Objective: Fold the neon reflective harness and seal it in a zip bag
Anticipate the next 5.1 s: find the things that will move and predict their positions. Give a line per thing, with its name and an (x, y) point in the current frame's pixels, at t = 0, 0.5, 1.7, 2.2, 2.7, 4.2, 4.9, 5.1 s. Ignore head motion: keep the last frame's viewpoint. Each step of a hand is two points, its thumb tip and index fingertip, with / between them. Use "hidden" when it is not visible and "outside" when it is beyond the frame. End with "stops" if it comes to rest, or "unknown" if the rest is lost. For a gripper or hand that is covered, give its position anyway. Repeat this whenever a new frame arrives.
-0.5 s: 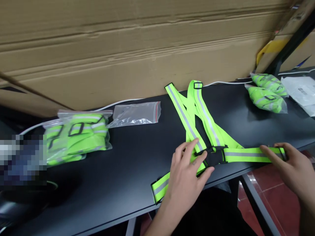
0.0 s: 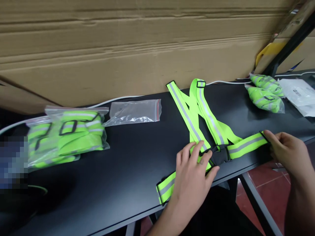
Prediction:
neon reflective harness: (208, 136) (208, 135) (208, 139) (208, 131) (205, 128) (201, 142) (204, 141) (200, 138)
left hand: (216, 164)/(212, 153) (215, 170)/(222, 160) (185, 188)/(172, 171) (252, 158)/(245, 144) (232, 158)/(232, 156) (208, 185)/(200, 165) (201, 170)/(199, 158) (196, 154)/(195, 150)

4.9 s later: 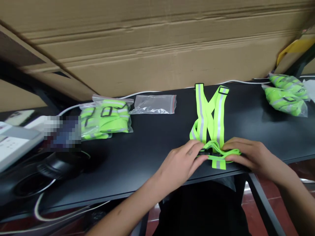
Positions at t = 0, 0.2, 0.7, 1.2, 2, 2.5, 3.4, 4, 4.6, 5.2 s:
neon reflective harness: (212, 134) (208, 131) (207, 127) (206, 135) (210, 143) (210, 128) (209, 142) (207, 142) (209, 144) (203, 142)
left hand: (207, 158)/(205, 148) (203, 145)/(203, 142) (199, 137)/(200, 138) (204, 179)/(203, 158) (202, 176)/(205, 166) (200, 130)/(200, 131) (209, 175)/(207, 146) (206, 173)/(201, 150) (209, 153)/(201, 151) (196, 156)/(195, 145)
right hand: (227, 160)/(222, 155) (221, 145)/(220, 146) (217, 142)/(217, 140) (220, 164)/(220, 156) (219, 173)/(221, 164) (212, 133)/(214, 133) (221, 159)/(217, 142) (213, 174)/(211, 147) (214, 153)/(221, 147) (210, 141)/(210, 142)

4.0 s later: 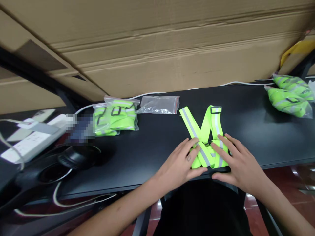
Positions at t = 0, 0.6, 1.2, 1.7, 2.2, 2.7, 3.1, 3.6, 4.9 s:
neon reflective harness: (208, 141) (209, 143) (204, 140) (204, 147) (202, 143) (207, 136) (207, 138) (216, 157) (230, 151)
clear zip bag with red seal: (159, 105) (159, 105) (159, 105) (159, 105) (159, 105) (159, 105) (159, 105) (159, 105) (177, 130)
left hand: (206, 171)/(201, 148) (209, 150)/(201, 150) (196, 153)/(195, 143) (202, 171)/(196, 151) (195, 147)/(194, 148) (192, 131)/(196, 126) (197, 134)/(201, 133) (197, 139)/(204, 128) (191, 150)/(193, 116)
right hand: (213, 172)/(212, 146) (214, 151)/(221, 146) (210, 139)/(211, 141) (208, 169)/(206, 145) (204, 149)/(211, 142) (198, 132)/(199, 121) (204, 139)/(206, 121) (208, 179)/(205, 149) (229, 157)/(226, 139)

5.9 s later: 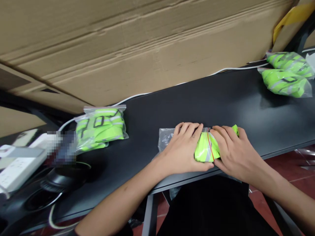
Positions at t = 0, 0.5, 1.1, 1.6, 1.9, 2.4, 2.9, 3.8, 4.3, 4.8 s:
neon reflective harness: (216, 144) (210, 145) (205, 145) (186, 142) (173, 148) (180, 144) (178, 140) (180, 140) (182, 140) (185, 142)
clear zip bag with red seal: (187, 145) (183, 147) (179, 147) (182, 145) (161, 152) (173, 141) (169, 135) (171, 136) (172, 136) (174, 138)
left hand: (213, 167)/(205, 126) (217, 167)/(206, 127) (219, 166)/(205, 128) (218, 161)/(210, 124) (174, 122)/(198, 117) (174, 112)/(180, 115) (165, 110)/(178, 110) (167, 110)/(176, 112) (168, 111)/(178, 114) (169, 114)/(180, 116)
right hand: (215, 152)/(209, 133) (218, 154)/(211, 142) (219, 155)/(209, 139) (210, 145)/(201, 139) (194, 132)/(178, 127) (188, 110)/(190, 113) (189, 108)/(195, 115) (187, 111)/(191, 117) (184, 112)/(189, 118) (188, 113)/(194, 119)

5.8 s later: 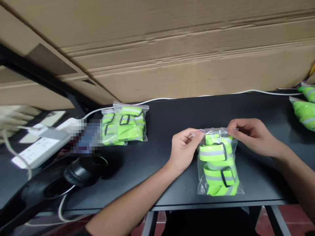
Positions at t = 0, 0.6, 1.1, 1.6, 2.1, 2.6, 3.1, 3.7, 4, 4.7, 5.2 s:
neon reflective harness: (219, 164) (220, 172) (223, 182) (232, 184) (236, 158) (313, 101) outside outside stops
clear zip bag with red seal: (219, 162) (219, 170) (223, 180) (232, 182) (236, 157) (312, 100) outside outside stops
bagged neon harness: (131, 123) (131, 123) (131, 123) (131, 123) (131, 123) (131, 123) (131, 119) (201, 123) (220, 109) (213, 128) (215, 130)
left hand: (206, 132)/(204, 137) (213, 139)/(212, 141) (219, 145)/(217, 149) (218, 146)/(213, 149) (218, 137)/(215, 137) (190, 123)/(192, 128) (143, 125)/(130, 117) (194, 129)/(197, 119) (211, 141)/(206, 150) (210, 148)/(212, 158) (202, 144)/(198, 123)
right hand: (228, 132)/(230, 139) (221, 139)/(222, 144) (216, 150)/(219, 152) (222, 146)/(241, 143) (232, 161)/(235, 140) (294, 103)/(311, 92) (262, 118)/(268, 101) (219, 120)/(220, 126) (225, 133)/(223, 134) (235, 131)/(235, 137) (240, 117)/(236, 124)

